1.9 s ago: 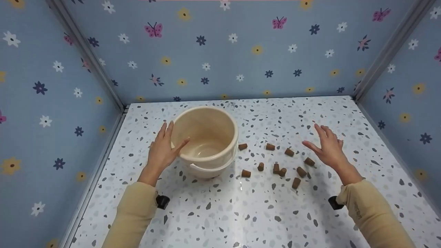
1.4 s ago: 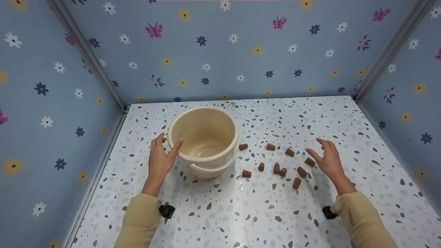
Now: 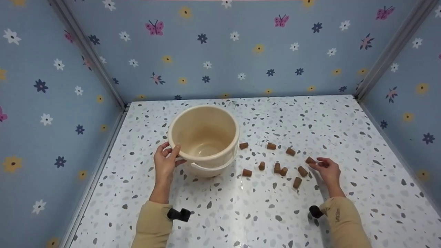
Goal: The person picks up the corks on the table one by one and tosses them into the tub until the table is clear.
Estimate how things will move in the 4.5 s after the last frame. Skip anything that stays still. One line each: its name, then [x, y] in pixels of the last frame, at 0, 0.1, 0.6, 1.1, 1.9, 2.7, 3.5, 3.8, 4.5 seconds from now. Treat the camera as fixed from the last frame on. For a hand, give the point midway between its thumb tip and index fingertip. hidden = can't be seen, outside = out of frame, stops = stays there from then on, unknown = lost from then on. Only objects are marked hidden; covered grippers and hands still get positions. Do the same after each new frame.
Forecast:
brown cork: [311, 161] [311, 161] [311, 161] [311, 160] [299, 153] [268, 149] [238, 142] [230, 138] hidden
right hand: [309, 158] [309, 158] [308, 159] [308, 159] [296, 152] [265, 148] [236, 141] [227, 137] [218, 130]

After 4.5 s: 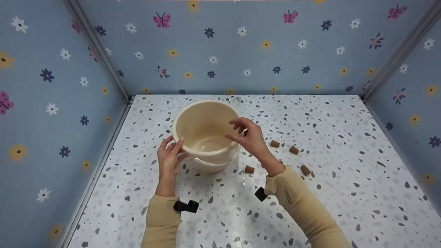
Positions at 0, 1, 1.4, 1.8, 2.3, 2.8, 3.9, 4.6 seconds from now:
brown cork: [265, 164] [265, 164] [265, 164] [265, 164] [265, 164] [265, 162] [264, 153] [256, 143]
right hand: [223, 126] [240, 137] [247, 143] [255, 149] [259, 155] [259, 159] [257, 150] [250, 140]

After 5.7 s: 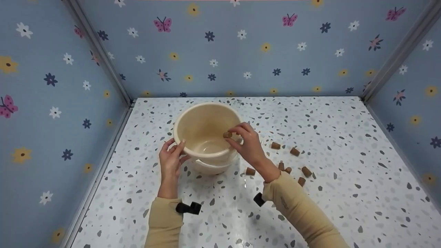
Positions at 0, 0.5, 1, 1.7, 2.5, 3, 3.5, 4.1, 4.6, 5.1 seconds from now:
brown cork: [227, 135] [212, 143] [197, 151] stops
right hand: [222, 133] [220, 128] [230, 130] [247, 137] [273, 147] [288, 154] [298, 160] [303, 166] stops

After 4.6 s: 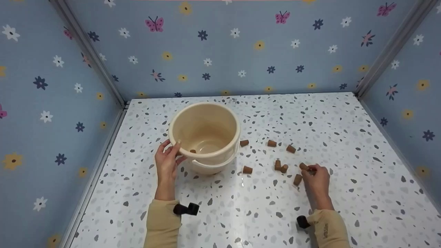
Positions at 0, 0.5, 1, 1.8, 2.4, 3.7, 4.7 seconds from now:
brown cork: [304, 167] [303, 164] [295, 157] [277, 141] [258, 129] [215, 127] hidden
right hand: [301, 165] [300, 163] [291, 156] [273, 141] [254, 129] [213, 126] [227, 130]

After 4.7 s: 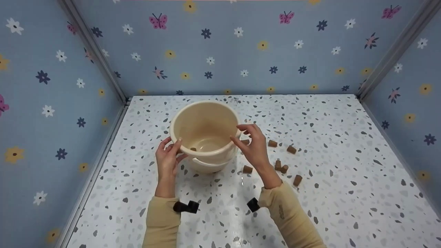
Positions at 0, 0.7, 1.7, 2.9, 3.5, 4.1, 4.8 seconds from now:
brown cork: [298, 180] [298, 180] [298, 180] [298, 180] [299, 180] [300, 178] [292, 168]
right hand: [229, 129] [246, 141] [280, 155] [292, 176] [293, 177] [294, 175] [286, 165]

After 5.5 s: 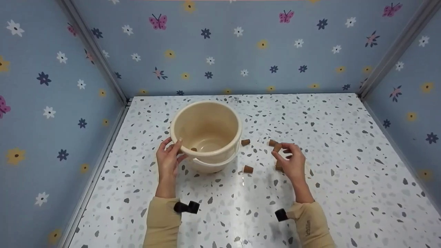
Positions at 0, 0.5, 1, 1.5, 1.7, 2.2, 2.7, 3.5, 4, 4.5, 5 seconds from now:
brown cork: [277, 148] [267, 134] [251, 124] [231, 123] [225, 123] [212, 140] stops
right hand: [272, 145] [262, 131] [246, 123] [227, 121] [221, 121] [213, 121] [216, 123] [231, 133] [245, 139] [259, 145] [275, 151]

